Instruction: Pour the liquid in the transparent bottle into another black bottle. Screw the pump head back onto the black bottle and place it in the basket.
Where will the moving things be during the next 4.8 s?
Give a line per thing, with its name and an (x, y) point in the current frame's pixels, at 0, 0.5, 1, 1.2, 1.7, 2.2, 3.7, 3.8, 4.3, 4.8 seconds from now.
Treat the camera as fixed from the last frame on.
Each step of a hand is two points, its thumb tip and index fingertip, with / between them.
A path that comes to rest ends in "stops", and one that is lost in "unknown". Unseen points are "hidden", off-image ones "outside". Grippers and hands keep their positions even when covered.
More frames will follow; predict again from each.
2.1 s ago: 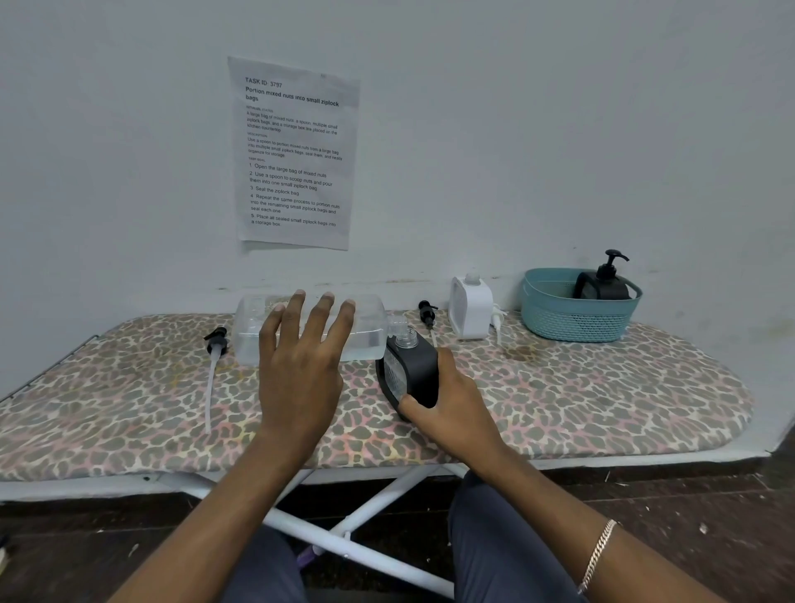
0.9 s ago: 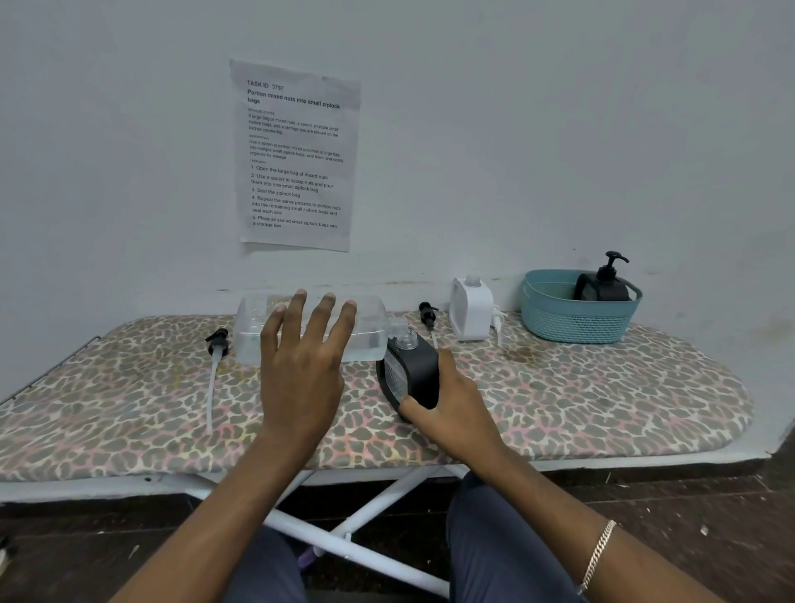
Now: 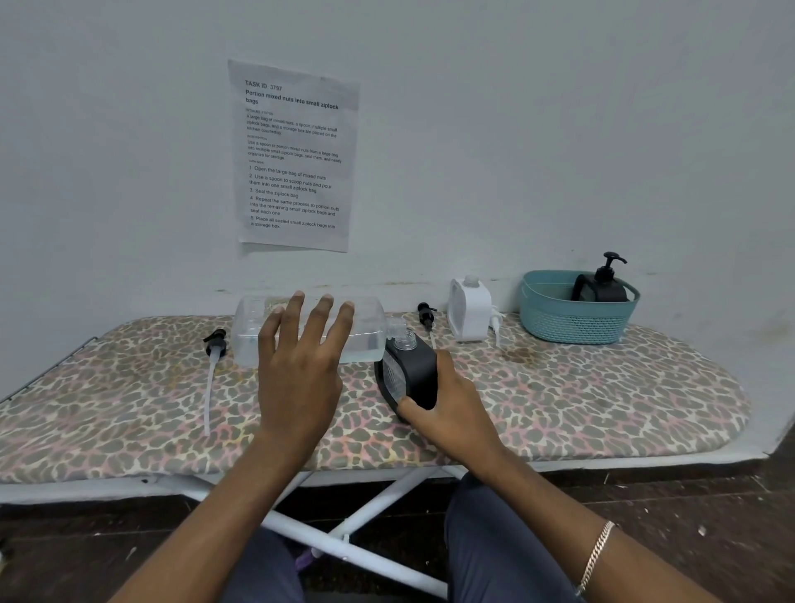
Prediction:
transparent plastic bottle: (314, 331) (317, 338) (308, 331) (299, 332) (296, 342) stops
black pump head with short tube: (426, 318) (426, 318) (426, 318) (426, 318) (426, 318) (426, 318) (419, 232) (421, 234) (418, 261) (408, 300)
left hand: (303, 358)/(332, 306) (310, 365)/(333, 309) (325, 346)/(302, 301) (322, 340)/(290, 316) (326, 348)/(290, 336) (355, 335)/(263, 279) (420, 391)/(388, 355) (416, 391)/(387, 358) (411, 389)/(389, 363) (411, 387)/(388, 365)
right hand: (402, 398)/(420, 368) (401, 396)/(418, 360) (399, 392)/(418, 355) (392, 391)/(415, 357) (382, 393)/(412, 355) (440, 307)/(454, 296) (423, 233)/(419, 235) (426, 235)/(417, 232) (421, 263)/(413, 257) (409, 308)/(401, 294)

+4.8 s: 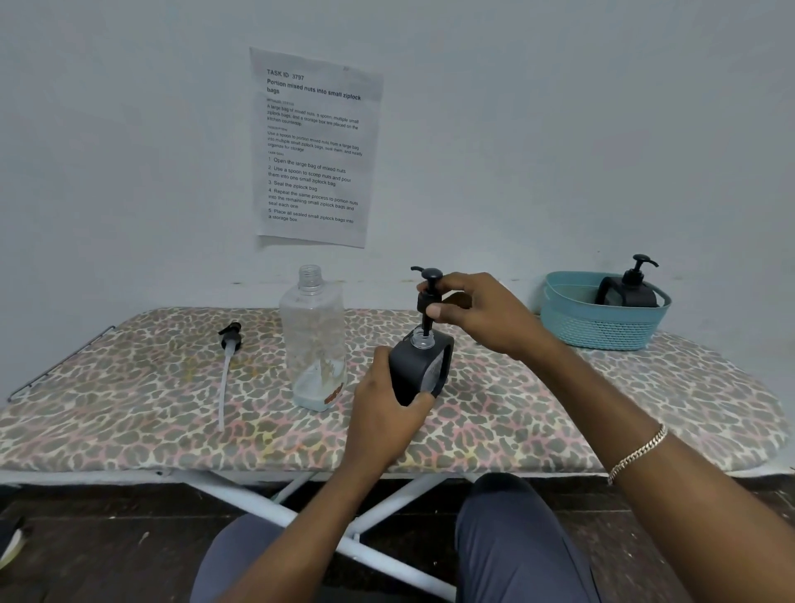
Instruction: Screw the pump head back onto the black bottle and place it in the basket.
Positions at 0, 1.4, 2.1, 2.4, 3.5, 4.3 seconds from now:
black pump head with short tube: (429, 300) (422, 325) stops
right hand: (430, 308)/(422, 293) (414, 347)/(424, 329) (424, 340)/(416, 323) (407, 341)/(417, 317) (421, 337)/(410, 321) (411, 336)/(413, 317)

